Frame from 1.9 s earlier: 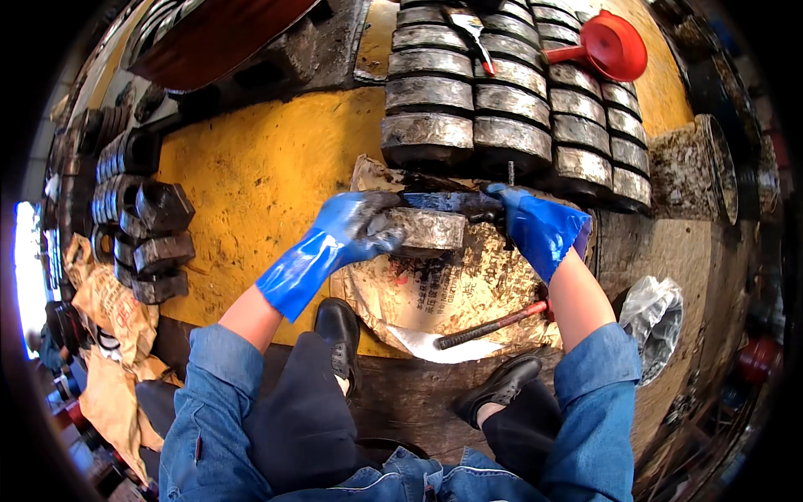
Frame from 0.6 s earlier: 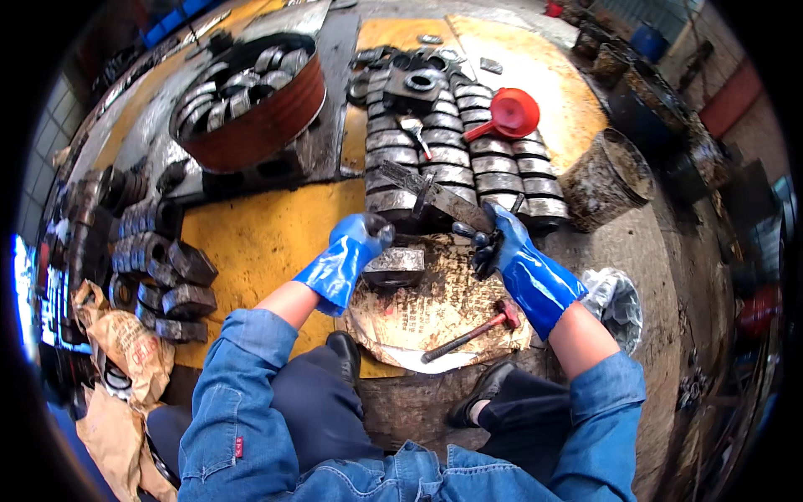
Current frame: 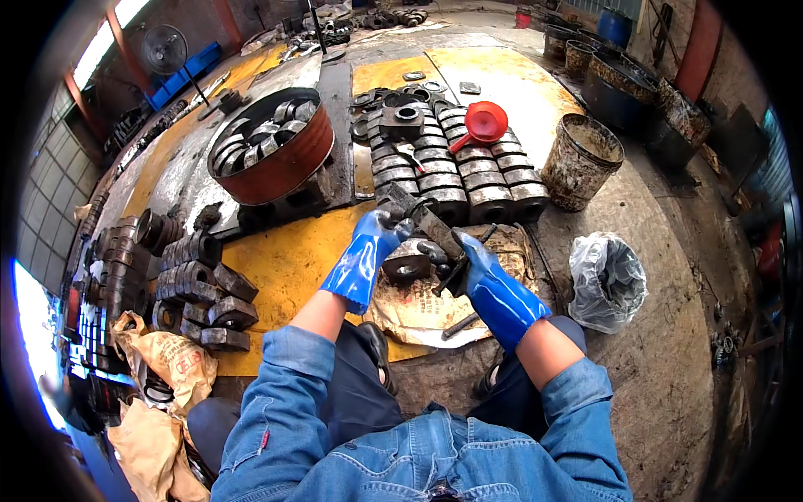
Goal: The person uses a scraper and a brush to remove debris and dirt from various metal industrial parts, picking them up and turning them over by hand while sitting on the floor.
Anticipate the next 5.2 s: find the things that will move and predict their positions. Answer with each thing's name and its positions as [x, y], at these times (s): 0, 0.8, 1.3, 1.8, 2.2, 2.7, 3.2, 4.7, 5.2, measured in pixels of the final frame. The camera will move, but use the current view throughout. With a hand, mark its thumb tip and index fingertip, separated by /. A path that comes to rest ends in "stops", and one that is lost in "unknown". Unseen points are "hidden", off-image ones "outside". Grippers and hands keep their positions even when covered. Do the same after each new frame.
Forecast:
flat metal scraper: [427, 222] [421, 231] [412, 228] [411, 233] [399, 244] [408, 230] [419, 246] [530, 192] [625, 318]
thin dark metal ring: [391, 211] [384, 197] [381, 197] [371, 206] [368, 209] [373, 216] [379, 239] [412, 254] [404, 245]
left hand: [411, 224]/[407, 217] [368, 205]/[373, 205] [366, 207]/[370, 206] [361, 209]/[364, 209] [364, 204]/[368, 211] [366, 214]/[370, 217] [366, 229]/[371, 234] [399, 249]/[400, 248] [395, 245]/[395, 239]
right hand: [455, 225]/[436, 229] [464, 230]/[453, 240] [447, 233]/[440, 240] [453, 241]/[455, 245] [424, 285]/[414, 258] [441, 275]/[432, 249] [476, 285]/[458, 261] [577, 213]/[566, 208] [634, 336]/[625, 333]

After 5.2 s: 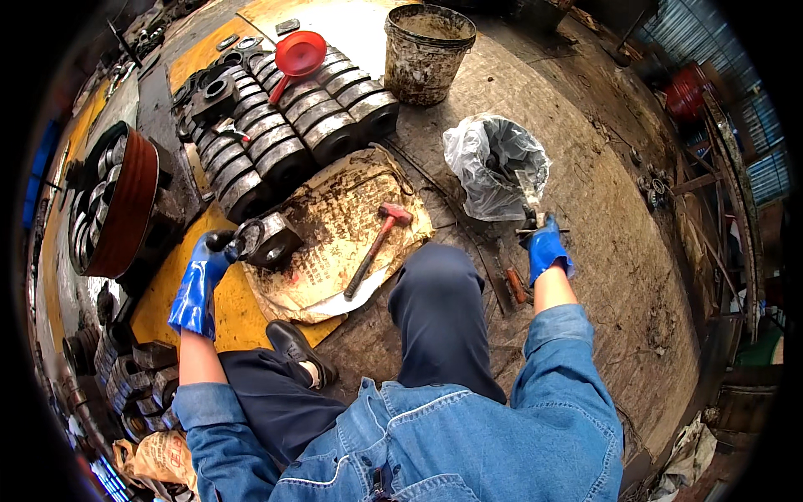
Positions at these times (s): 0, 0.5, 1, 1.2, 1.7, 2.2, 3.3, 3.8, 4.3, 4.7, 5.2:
flat metal scraper: [529, 197] [513, 227] [282, 188] [242, 227] [261, 193] [251, 185] [519, 177] [430, 167] [267, 170] [252, 193] [250, 171]
thin dark metal ring: [250, 237] [234, 237] [190, 187] [197, 185] [210, 194] [218, 199] [239, 221] [227, 207] [186, 197] [204, 184] [226, 169]
left hand: [240, 244]/[238, 237] [216, 246]/[215, 240] [208, 221]/[205, 211] [208, 224]/[204, 214] [209, 230]/[204, 219] [208, 227]/[202, 215] [234, 223]/[232, 222] [215, 213]/[217, 209] [188, 220]/[197, 215] [226, 227]/[229, 212] [205, 216]/[206, 200]
right hand: [548, 212]/[537, 212] [520, 231]/[512, 232] [341, 157]/[334, 171] [287, 209]/[283, 221] [303, 187]/[295, 197] [293, 175]/[275, 181] [512, 180]/[518, 179] [500, 191]/[498, 187] [277, 198]/[270, 203] [298, 178]/[288, 187] [297, 154]/[278, 171]

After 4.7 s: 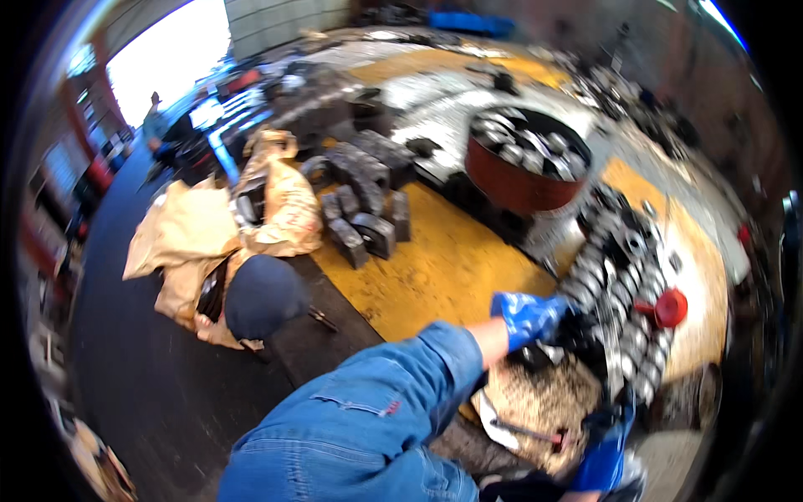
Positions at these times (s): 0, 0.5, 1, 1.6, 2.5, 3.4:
flat metal scraper: [612, 351] [633, 352] [622, 341] [577, 355] [578, 367] [593, 364]
thin dark metal ring: [617, 310] [626, 325] [609, 308] [554, 330] [542, 338] [572, 318]
left hand: [584, 332]/[594, 331] [596, 317]/[603, 311] [592, 324]/[605, 318] [546, 323]/[556, 322] [546, 327]/[548, 326] [575, 311]/[578, 305]
right hand: [626, 387]/[619, 379] [646, 385]/[632, 372] [641, 377]/[624, 364] [577, 405]/[586, 383] [582, 397]/[584, 385] [613, 386]/[604, 383]

